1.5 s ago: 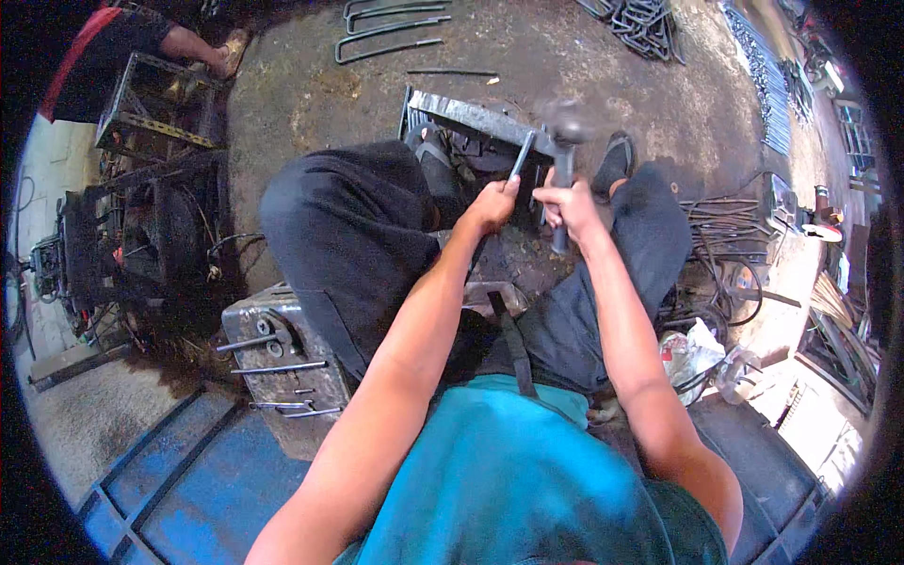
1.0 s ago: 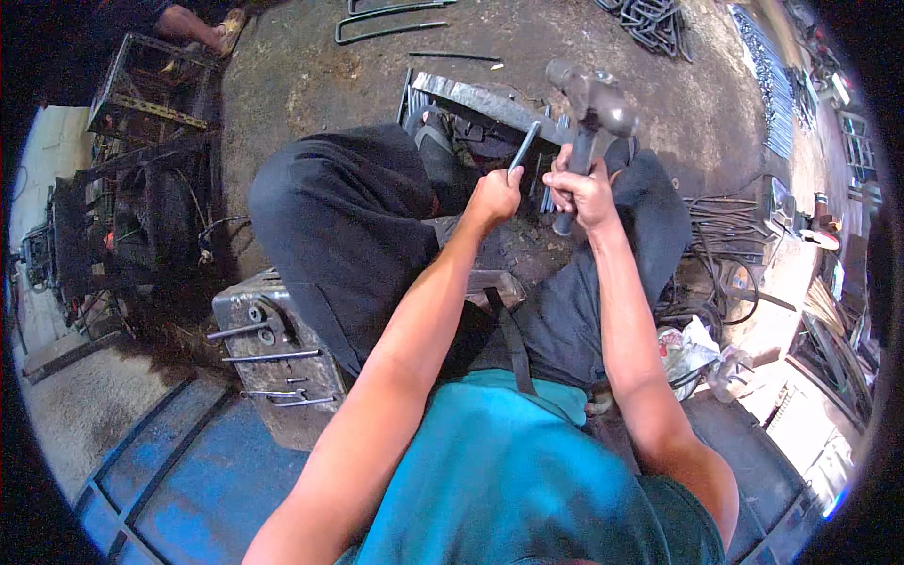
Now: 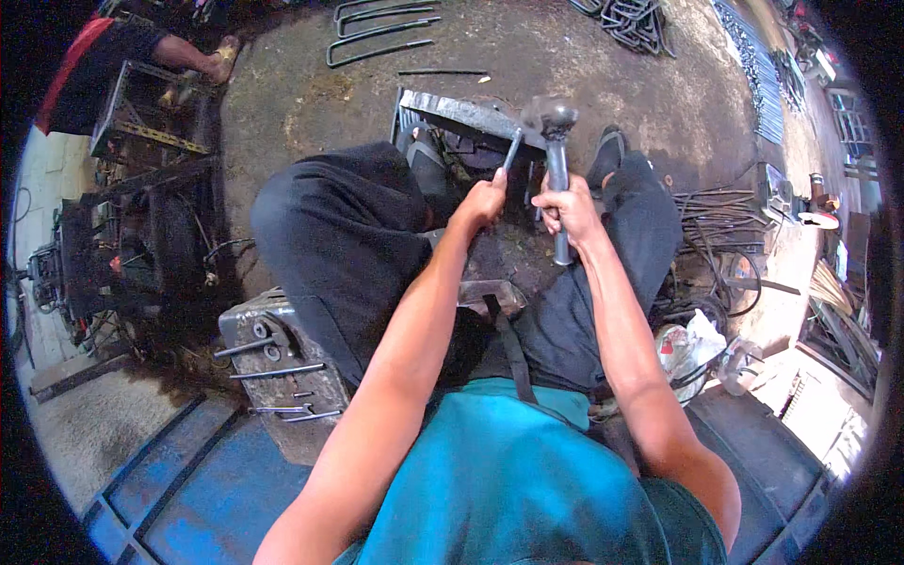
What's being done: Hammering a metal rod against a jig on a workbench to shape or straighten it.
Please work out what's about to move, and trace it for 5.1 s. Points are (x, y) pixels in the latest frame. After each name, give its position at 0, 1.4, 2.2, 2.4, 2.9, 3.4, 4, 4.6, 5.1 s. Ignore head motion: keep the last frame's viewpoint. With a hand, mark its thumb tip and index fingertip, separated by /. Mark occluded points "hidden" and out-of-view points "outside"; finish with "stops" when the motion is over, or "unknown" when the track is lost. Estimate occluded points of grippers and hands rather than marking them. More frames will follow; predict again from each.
ball-peen hammer with steel handle: (557, 161) (551, 165) (533, 160) (566, 161) (576, 159) (574, 157) (595, 161) (584, 161) (543, 159)
straight steel rod: (506, 168) (513, 165) (508, 167) (520, 162) (512, 166) (511, 167) (515, 170) (508, 174) (491, 152)
left hand: (503, 166)/(499, 206) (507, 163)/(500, 197) (504, 166)/(506, 207) (512, 161)/(508, 201) (505, 164)/(497, 197) (503, 164)/(495, 196) (503, 165)/(503, 208) (499, 163)/(501, 201) (487, 143)/(490, 175)
right hand: (536, 197)/(550, 196) (538, 198)/(546, 190) (526, 207)/(534, 196) (539, 200)/(548, 189) (550, 198)/(559, 188) (548, 200)/(558, 190) (560, 199)/(568, 188) (554, 199)/(563, 190) (527, 186)/(530, 188)

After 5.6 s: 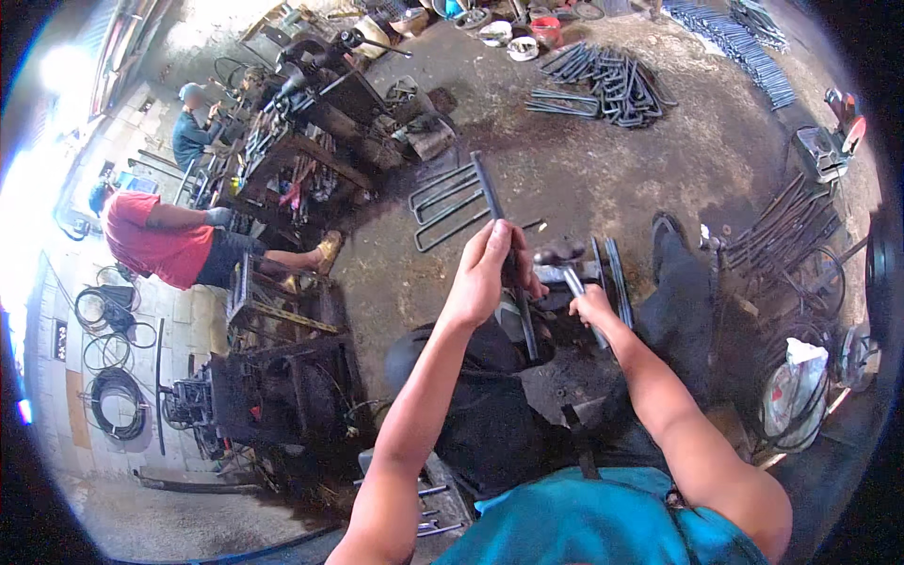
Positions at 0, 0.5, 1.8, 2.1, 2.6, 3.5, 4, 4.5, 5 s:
ball-peen hammer with steel handle: (575, 282) (580, 282) (582, 280) (582, 281) (583, 279) (582, 279) (582, 282) (590, 274) (594, 285)
straight steel rod: (508, 254) (509, 247) (506, 257) (507, 257) (501, 259) (497, 255) (517, 277) (549, 316) (564, 318)
left hand: (502, 222)/(522, 247) (502, 231)/(530, 243) (499, 254)/(521, 268) (503, 259)/(520, 270) (505, 262)/(512, 266) (501, 251)/(506, 261) (523, 258)/(529, 278) (552, 317)/(555, 325) (566, 305)/(570, 323)
right hand: (574, 306)/(576, 307) (573, 305)/(581, 304) (574, 304)/(585, 299) (575, 304)/(585, 298) (575, 304)/(585, 300) (574, 303)/(585, 298) (579, 275)/(573, 292) (584, 274)/(588, 294) (588, 277)/(595, 304)

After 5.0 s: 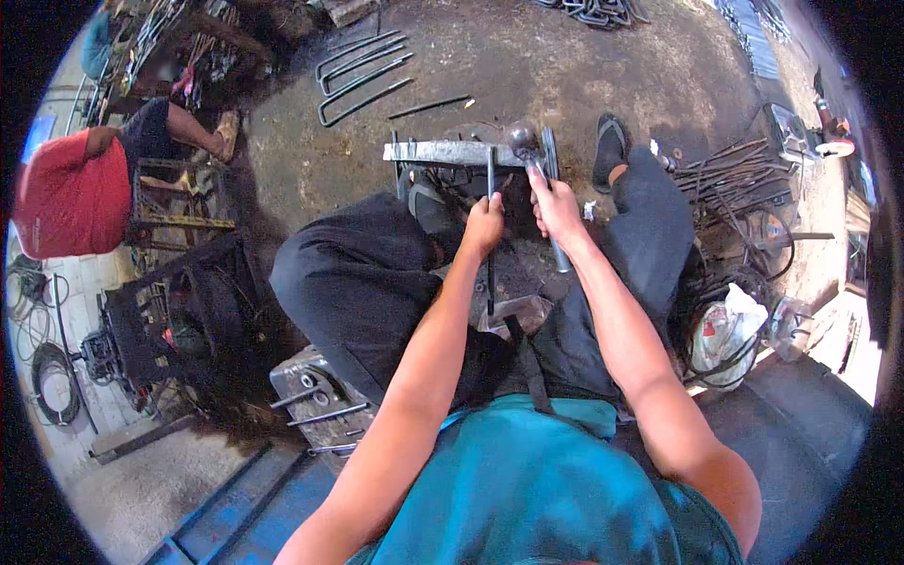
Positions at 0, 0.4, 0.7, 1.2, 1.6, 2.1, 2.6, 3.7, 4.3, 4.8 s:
ball-peen hammer with steel handle: (538, 179) (537, 160) (533, 178) (540, 181) (550, 171) (542, 171) (542, 164) (537, 169) (534, 176) (539, 177)
straight steel rod: (492, 212) (505, 194) (504, 194) (514, 195) (520, 189) (508, 186) stops
left hand: (495, 197)/(498, 217) (508, 197)/(504, 209) (506, 198)/(501, 209) (517, 201)/(514, 211) (521, 193)/(527, 213) (510, 187)/(520, 199) (506, 190)/(514, 202) (505, 188)/(515, 215) stops
right hand: (533, 170)/(536, 202) (541, 156)/(531, 190) (534, 163)/(531, 199) (537, 167)/(542, 200) (556, 163)/(548, 198) (542, 163)/(539, 195) (541, 164)/(535, 193) (531, 164)/(534, 194) (523, 166)/(532, 192) (531, 166)/(540, 196)

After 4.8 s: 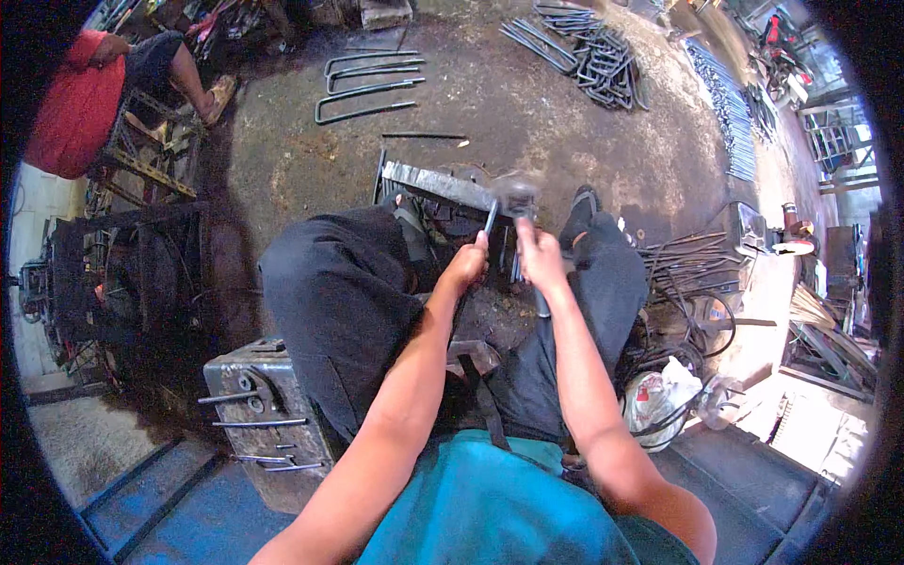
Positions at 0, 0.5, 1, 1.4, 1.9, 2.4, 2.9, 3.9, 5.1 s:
ball-peen hammer with steel handle: (527, 232) (524, 224) (509, 224) (496, 234) (498, 230) (494, 231) (495, 233) (502, 237) (533, 232)
straight steel rod: (484, 234) (479, 232) (455, 208) (426, 124) (412, 127) (407, 131) (416, 135) (431, 155) (475, 239)
left hand: (481, 231)/(483, 264) (473, 230)/(480, 263) (427, 162)/(447, 193) (317, 47)/(353, 68) (325, 103)/(350, 100) (314, 105)/(346, 104) (405, 89)/(421, 118) (451, 115)/(442, 138) (479, 241)/(472, 254)
right hand: (523, 220)/(523, 249) (517, 219)/(515, 244) (504, 214)/(496, 241) (486, 224)/(486, 241) (492, 220)/(479, 248) (492, 221)/(480, 246) (497, 219)/(488, 249) (506, 222)/(496, 254) (542, 219)/(520, 246)

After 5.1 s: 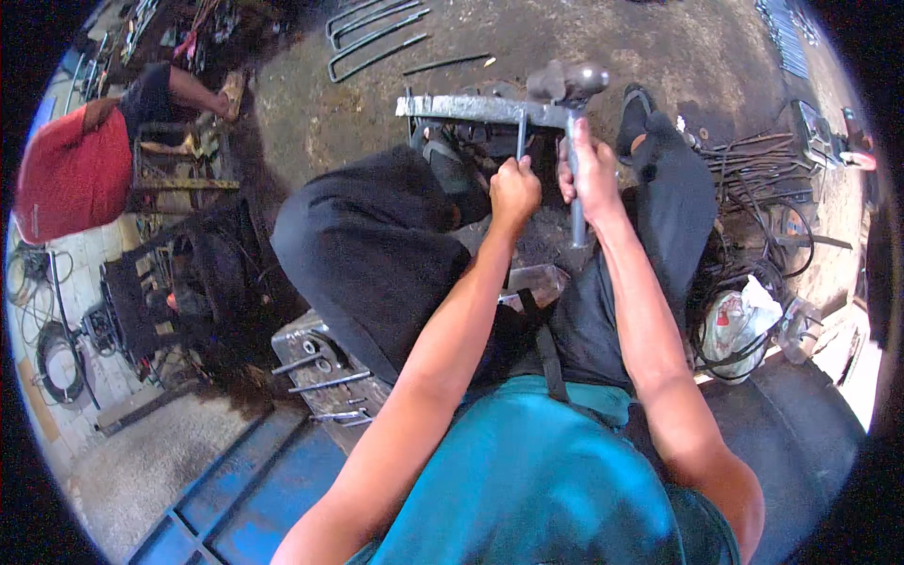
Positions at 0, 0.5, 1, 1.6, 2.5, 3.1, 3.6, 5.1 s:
ball-peen hammer with steel handle: (575, 138) (570, 133) (593, 138) (588, 137) (589, 144) (584, 138) (570, 136) (576, 150)
straight steel rod: (520, 155) (527, 156) (529, 155) (530, 152) (524, 157) (466, 156) (448, 149) (518, 182)
left hand: (523, 157)/(520, 173) (536, 157)/(526, 169) (536, 159)/(523, 169) (535, 160)/(521, 172) (533, 159)/(517, 172) (478, 147)/(462, 151) (439, 144)/(463, 137) (520, 190)/(517, 198)
right hand: (581, 121)/(564, 156) (568, 126)/(563, 161) (591, 128)/(583, 163) (576, 130)/(579, 156) (580, 133)/(577, 155) (580, 120)/(575, 154) (565, 130)/(573, 160) (562, 132)/(571, 164)

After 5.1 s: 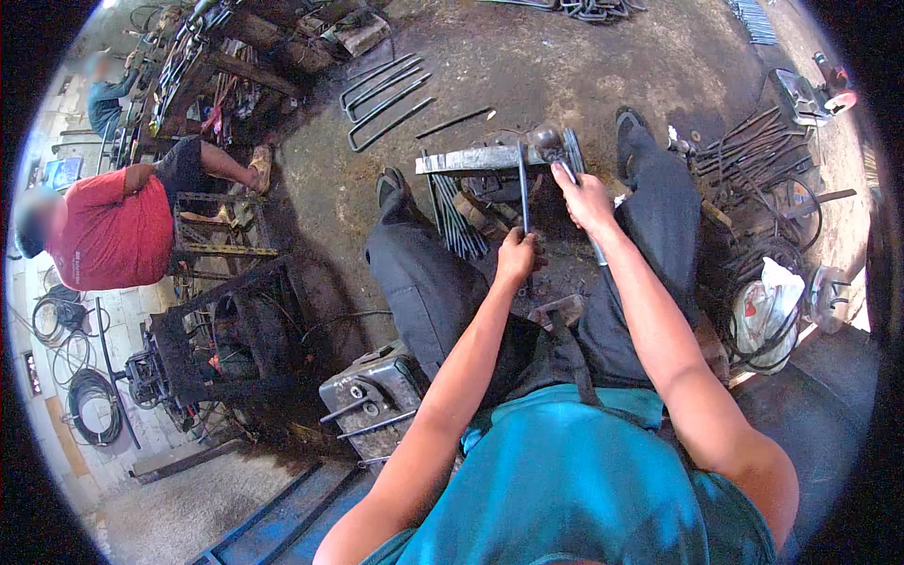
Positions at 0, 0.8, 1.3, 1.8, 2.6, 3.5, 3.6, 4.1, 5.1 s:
ball-peen hammer with steel handle: (568, 178) (571, 181) (560, 161) (555, 167) (535, 106) outside (556, 1) (580, 168) (581, 175)
left hand: (528, 226)/(527, 234) (524, 216)/(525, 236) (524, 213)/(529, 237) (529, 210)/(532, 232) (528, 209)/(532, 229) (524, 211)/(525, 234) stops
right hand: (552, 165)/(567, 193) (554, 163)/(560, 191) (554, 142)/(560, 178) (540, 150)/(553, 178) (539, 101)/(543, 138) (464, 30)/(503, 27) (490, 50)/(516, 52) (569, 180)/(581, 178) (569, 193)/(582, 200)

